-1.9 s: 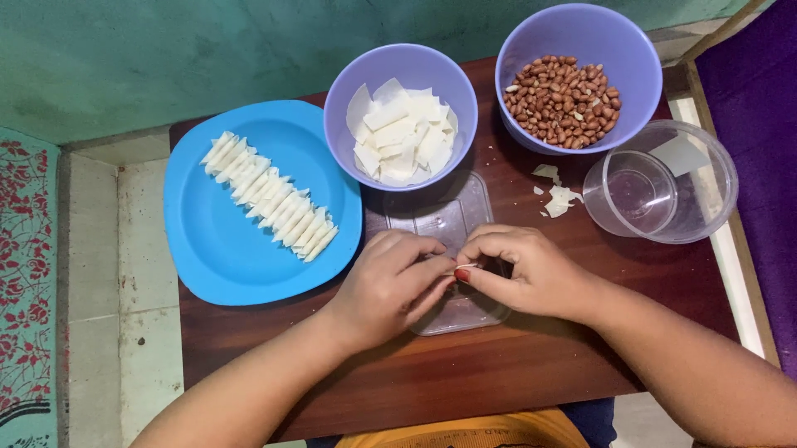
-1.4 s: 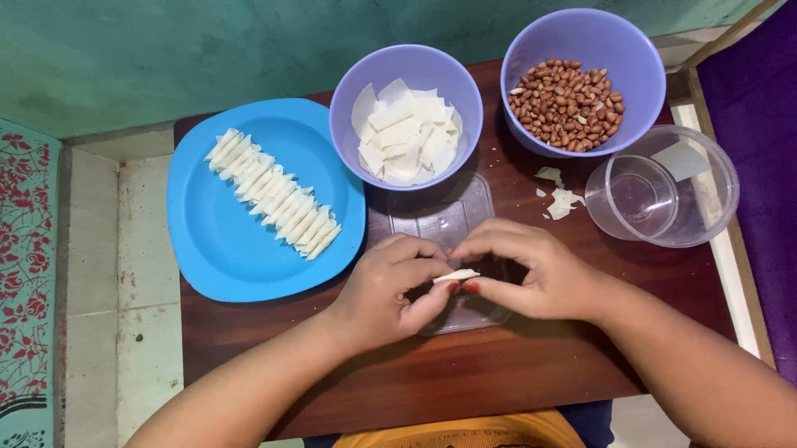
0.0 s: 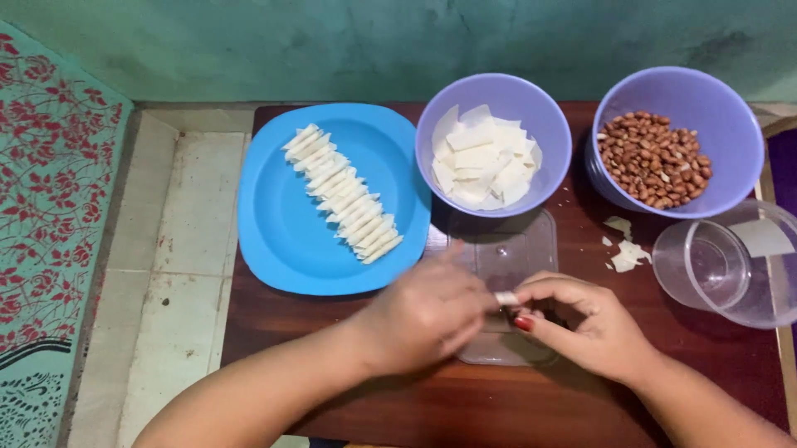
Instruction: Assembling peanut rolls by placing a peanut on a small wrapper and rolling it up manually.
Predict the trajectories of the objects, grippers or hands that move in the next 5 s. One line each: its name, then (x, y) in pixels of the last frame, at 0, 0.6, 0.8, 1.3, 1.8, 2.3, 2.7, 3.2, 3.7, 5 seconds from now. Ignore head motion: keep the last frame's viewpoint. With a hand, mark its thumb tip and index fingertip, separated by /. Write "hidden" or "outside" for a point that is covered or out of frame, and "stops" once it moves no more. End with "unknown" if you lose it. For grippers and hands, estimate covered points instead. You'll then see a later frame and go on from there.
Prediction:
small white rolled wrapper: (503, 299) (319, 159) (324, 161) (324, 158) (326, 159) hidden hidden hidden hidden hidden
left hand: (483, 309)/(499, 302) (314, 169)/(320, 164) (317, 170)/(325, 165) (314, 169)/(324, 162) (319, 168)/(329, 166) (429, 155)/(448, 143) (466, 134)/(474, 137) (460, 140)/(470, 93) (436, 115)/(459, 100) (483, 299)/(503, 285)
right hand: (522, 321)/(512, 305) (525, 311)/(512, 304) (523, 310)/(511, 306) (525, 310)/(511, 310) (513, 319)/(498, 315) (519, 320)/(502, 315) (523, 315)/(506, 315) (522, 319)/(506, 315) (523, 318)/(508, 312) (532, 336)/(521, 259)

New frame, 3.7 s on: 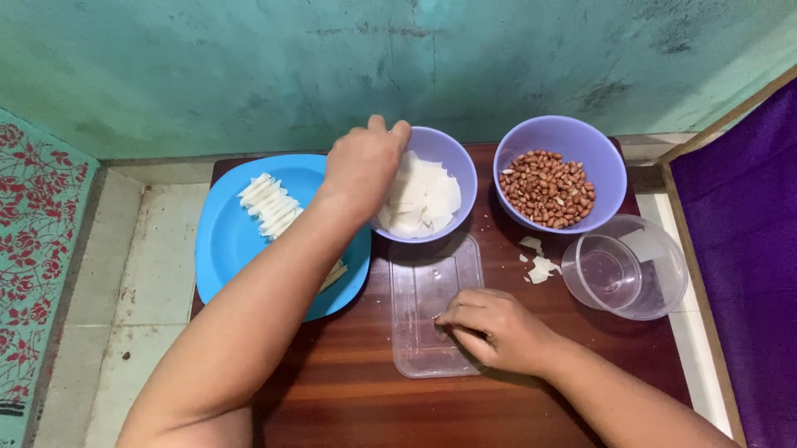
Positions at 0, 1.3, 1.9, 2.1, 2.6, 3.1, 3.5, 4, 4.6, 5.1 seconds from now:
small white pastry wrapper: hidden (434, 322) (435, 307) (432, 308) (436, 303) stops
left hand: (372, 158)/(388, 145) (414, 313)/(429, 299) (426, 322)/(432, 317) (410, 326)/(407, 322) (431, 347)/(412, 345) (437, 346)/(432, 321) (435, 348)/(435, 321) stops
right hand: (452, 327)/(439, 323) (455, 341)/(444, 275) (473, 291)/(453, 301) (467, 304)/(450, 305) (469, 309)/(447, 303) (466, 313)/(448, 306) (580, 280)/(565, 261) (559, 229)/(559, 157) (543, 186)/(532, 160) (533, 223)/(519, 159)

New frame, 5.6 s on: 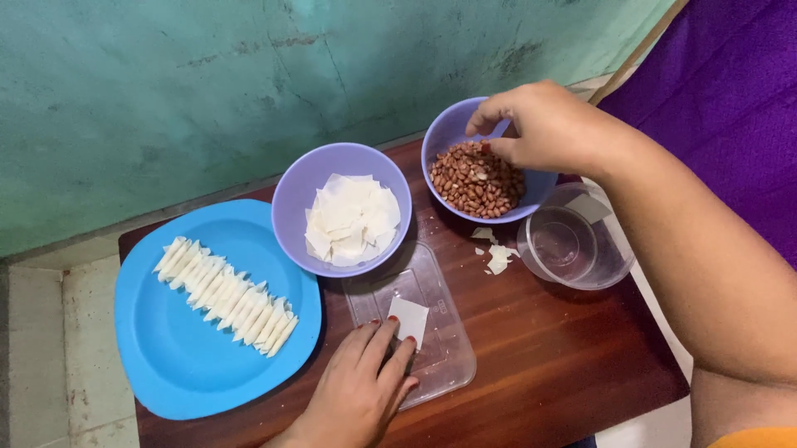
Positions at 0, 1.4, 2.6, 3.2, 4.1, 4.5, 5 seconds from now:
reddish-brown peanut: hidden hidden hidden hidden (463, 169) (469, 176) (409, 331)
left hand: (418, 375)/(410, 342) (421, 376)/(409, 344) (417, 377)/(411, 340) (416, 379)/(410, 341) (414, 378)/(408, 343) (412, 370)/(406, 345) (409, 358)/(405, 329)
right hand: (490, 145)/(474, 136) (533, 182)/(519, 192) (462, 186)/(451, 181) (453, 192)/(447, 187) (468, 176)/(467, 174) (475, 181)/(475, 176) (422, 337)/(421, 332)

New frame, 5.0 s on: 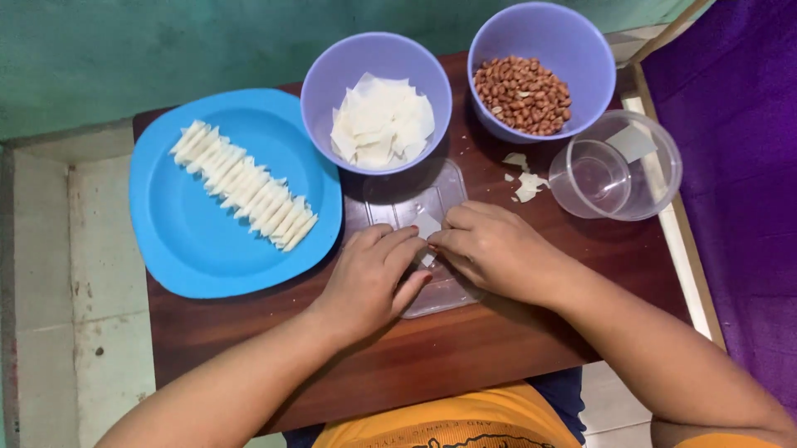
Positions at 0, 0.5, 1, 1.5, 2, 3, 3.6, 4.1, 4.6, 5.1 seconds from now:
left hand: (426, 270)/(426, 242) (427, 267)/(423, 254) (423, 258)/(425, 248) (420, 246)/(422, 242) (418, 254)/(423, 247) (419, 260)/(421, 250) (422, 253)/(421, 248) (421, 253)/(421, 248) (419, 247)/(420, 244) (426, 251)/(425, 247)

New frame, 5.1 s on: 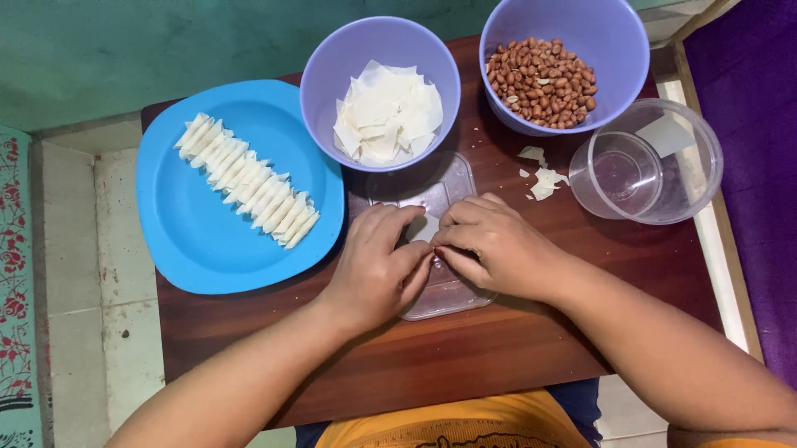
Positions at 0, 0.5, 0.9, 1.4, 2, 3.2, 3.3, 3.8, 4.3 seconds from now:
small white pastry wrapper: (426, 231) (434, 236) (435, 235) (437, 238) (436, 236) (438, 234) (436, 234) (435, 230) (442, 240)
right hand: (441, 251)/(442, 247) (465, 236)/(442, 239) (465, 236)/(441, 238) (459, 236)/(439, 234) (449, 248)/(449, 241) (461, 237)/(445, 234) (451, 239)/(445, 232) (445, 241)/(449, 234) (463, 236)/(444, 235)

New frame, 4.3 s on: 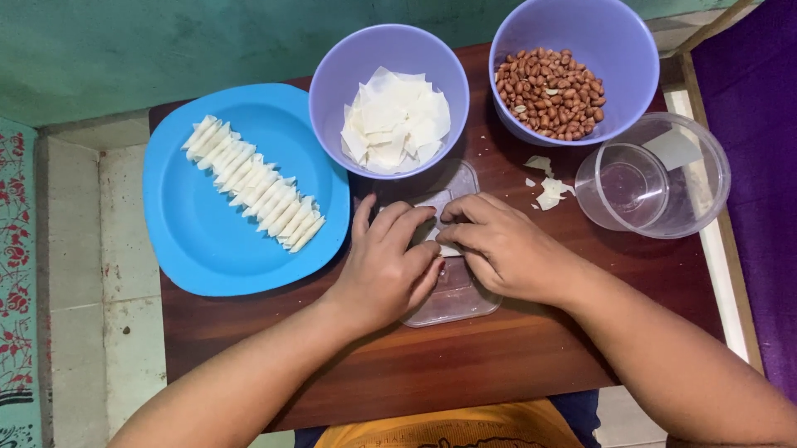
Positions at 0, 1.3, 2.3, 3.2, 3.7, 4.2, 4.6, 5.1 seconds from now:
small white pastry wrapper: (446, 248) (444, 247) (435, 253) (452, 257) (444, 259) (440, 268) (434, 269) (213, 131)
left hand: (439, 259)/(436, 250) (436, 250)/(435, 241) (432, 259)/(431, 259) (435, 273)/(449, 255) (440, 270)/(439, 263) (437, 270)/(442, 264) (437, 277)/(439, 262) (205, 143)/(211, 137)
right hand: (468, 244)/(448, 243) (450, 254)/(451, 242) (443, 264)/(440, 255) (445, 263)/(444, 267) (448, 262)/(441, 257) (447, 271)/(440, 267) (446, 271)/(439, 266) (455, 269)/(442, 252)

